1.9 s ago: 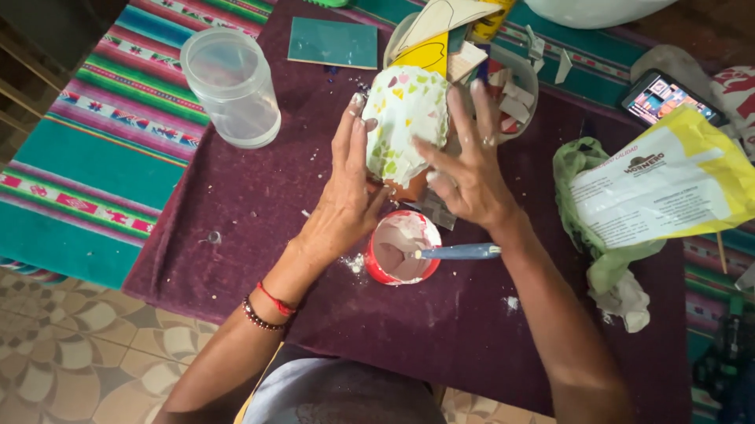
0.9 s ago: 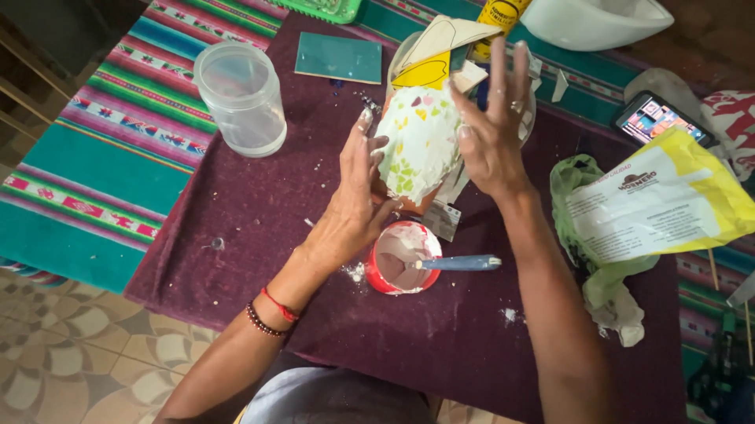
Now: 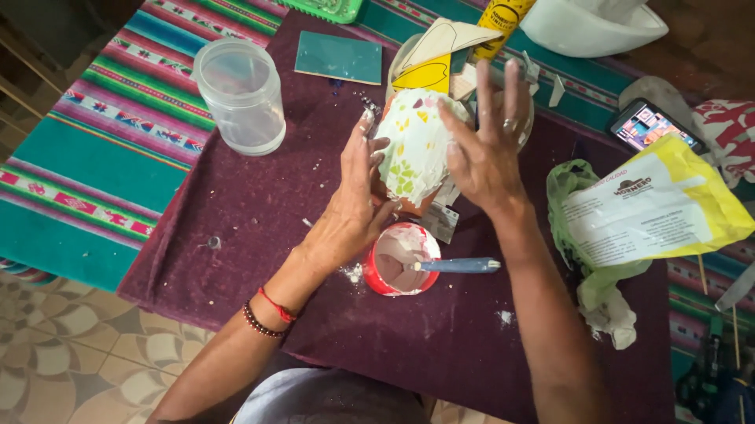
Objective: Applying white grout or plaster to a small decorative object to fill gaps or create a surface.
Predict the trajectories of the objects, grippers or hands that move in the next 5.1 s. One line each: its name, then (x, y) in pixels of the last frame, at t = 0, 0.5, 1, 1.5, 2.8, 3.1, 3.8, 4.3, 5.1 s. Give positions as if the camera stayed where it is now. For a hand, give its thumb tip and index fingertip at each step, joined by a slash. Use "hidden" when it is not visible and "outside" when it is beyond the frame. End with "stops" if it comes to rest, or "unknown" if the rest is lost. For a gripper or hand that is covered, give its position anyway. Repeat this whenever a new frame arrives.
right hand: (449, 139)/(431, 99) (456, 118)/(437, 82) (481, 139)/(457, 108) (445, 167)/(420, 136) (412, 191)/(407, 182) (408, 200)/(401, 190) (419, 189)/(414, 190) (410, 203)/(410, 200) (479, 163)/(455, 147)

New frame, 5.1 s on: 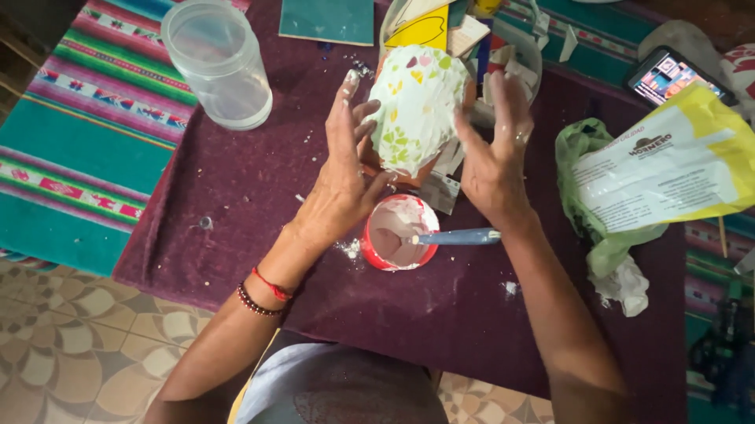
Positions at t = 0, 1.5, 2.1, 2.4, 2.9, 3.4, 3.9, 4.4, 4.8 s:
terracotta pot with mosaic and white grout: (418, 113) (427, 102) (426, 101) (424, 106) (421, 107) (418, 105) (420, 108) (431, 110) (433, 111)
left hand: (397, 168)/(345, 98) (400, 167)/(354, 97) (407, 159)/(383, 134) (408, 156)/(393, 150) (393, 167)/(402, 157) (391, 168)/(383, 140) (397, 171)/(380, 139) stops
right hand: (477, 126)/(451, 109) (472, 146)/(440, 100) (474, 134)/(445, 110) (464, 78)/(442, 47) (470, 84)/(441, 84) (424, 137)/(399, 120) (429, 133)/(408, 113) (466, 129)/(444, 98) (443, 183)/(416, 150)

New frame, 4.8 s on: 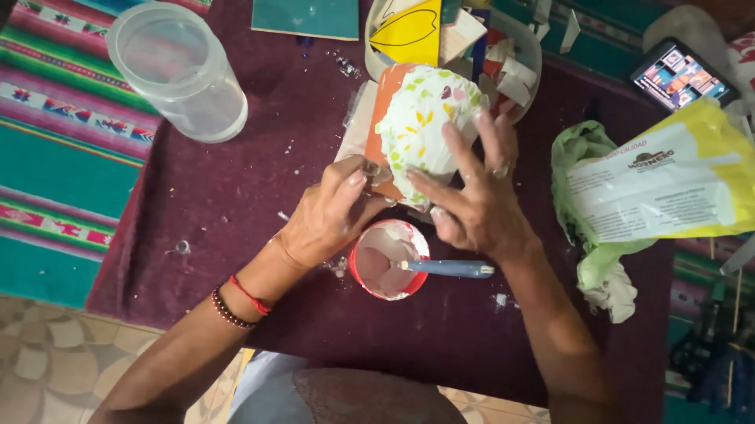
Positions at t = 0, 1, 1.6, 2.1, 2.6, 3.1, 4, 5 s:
left hand: (385, 196)/(361, 171) (385, 196)/(365, 172) (387, 199)/(370, 170) (388, 199)/(370, 168) (388, 201)/(366, 168) (388, 196)/(370, 168) (382, 198)/(365, 167) (381, 203)/(343, 145)
right hand: (435, 216)/(406, 173) (448, 186)/(433, 142) (452, 162)/(439, 126) (453, 165)/(431, 122) (444, 197)/(416, 160) (448, 204)/(422, 167) (470, 142)/(448, 93) (462, 113)/(497, 29)

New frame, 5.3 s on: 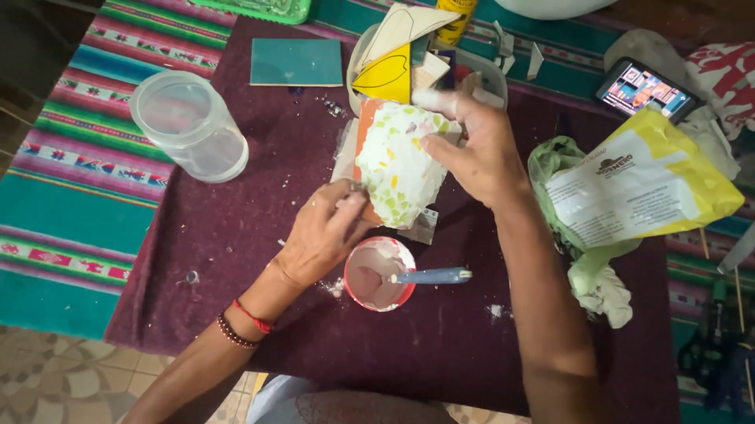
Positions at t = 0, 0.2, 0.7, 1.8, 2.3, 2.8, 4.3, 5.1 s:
terracotta pot with mosaic and white grout: (401, 161) (401, 170) (404, 143) (394, 154) (400, 151) (404, 149) stops
left hand: (376, 218)/(364, 194) (369, 228)/(387, 162) (392, 164)/(401, 87) (379, 204)/(388, 129) (375, 198)/(388, 123) (383, 198)/(388, 126) stops
right hand: (423, 139)/(419, 94) (420, 152)/(428, 106) (413, 163)/(468, 82) (417, 194)/(394, 192) (464, 191)/(435, 186) (464, 187)/(458, 174) (454, 195)/(439, 186) (465, 206)/(450, 187)

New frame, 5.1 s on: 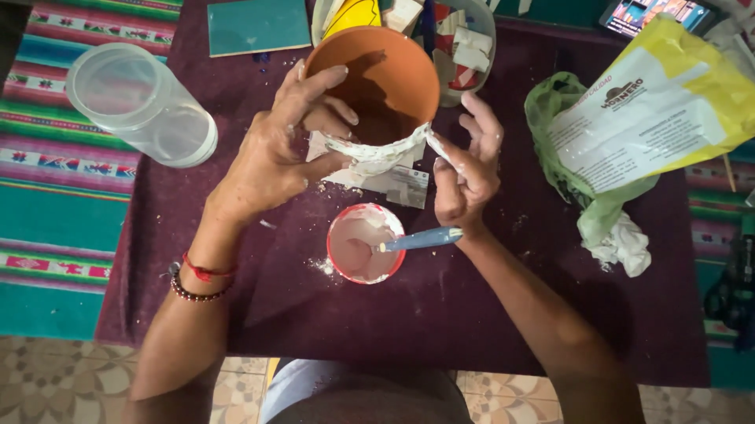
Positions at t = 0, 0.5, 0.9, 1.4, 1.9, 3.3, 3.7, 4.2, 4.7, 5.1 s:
terracotta pot with mosaic and white grout: (372, 99) (371, 99) (360, 103) (342, 105) (341, 105) (341, 109) (345, 108) (352, 102) stops
left hand: (351, 160)/(342, 70) (350, 159)/(342, 68) (354, 159)/(335, 65) (333, 158)/(328, 68) (335, 160)/(328, 67) (322, 155)/(304, 51) (337, 150)/(301, 53) (321, 155)/(318, 54) (317, 154)/(320, 59) (316, 153)/(318, 62)
right hand: (448, 160)/(427, 139) (447, 160)/(437, 139) (410, 155)/(375, 147) (400, 160)/(382, 150) (369, 156)/(339, 153) (352, 164)/(329, 147) (340, 162)/(313, 147) (406, 184)/(394, 153) (409, 181)/(405, 145) (362, 175)/(352, 153)

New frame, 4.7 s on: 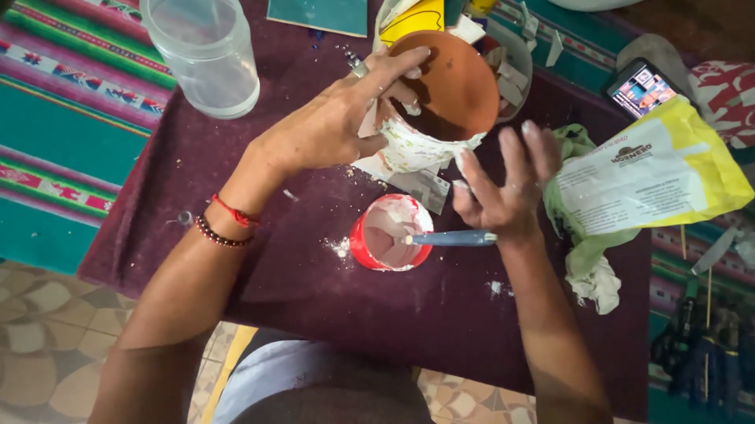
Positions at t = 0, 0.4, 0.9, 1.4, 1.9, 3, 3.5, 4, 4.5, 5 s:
terracotta pot with mosaic and white grout: (436, 100) (433, 100) (432, 100) (426, 96) (427, 101) (424, 96) stops
left hand: (377, 140)/(424, 53) (378, 139)/(421, 55) (375, 138)/(419, 60) (387, 124)/(432, 68) (396, 141)/(445, 76) (384, 129)/(445, 87) (404, 130)/(445, 87) (396, 125)/(442, 86) (387, 130)/(444, 82) (388, 136)/(442, 86)
right hand: (460, 186)/(461, 152) (401, 172)/(401, 149) (406, 179)/(411, 154) (428, 173)/(429, 156) (428, 189)/(445, 150) (424, 182)/(421, 173) (419, 166)/(420, 157) (424, 159)/(425, 162) (462, 151)/(447, 151) (435, 155)/(432, 156)

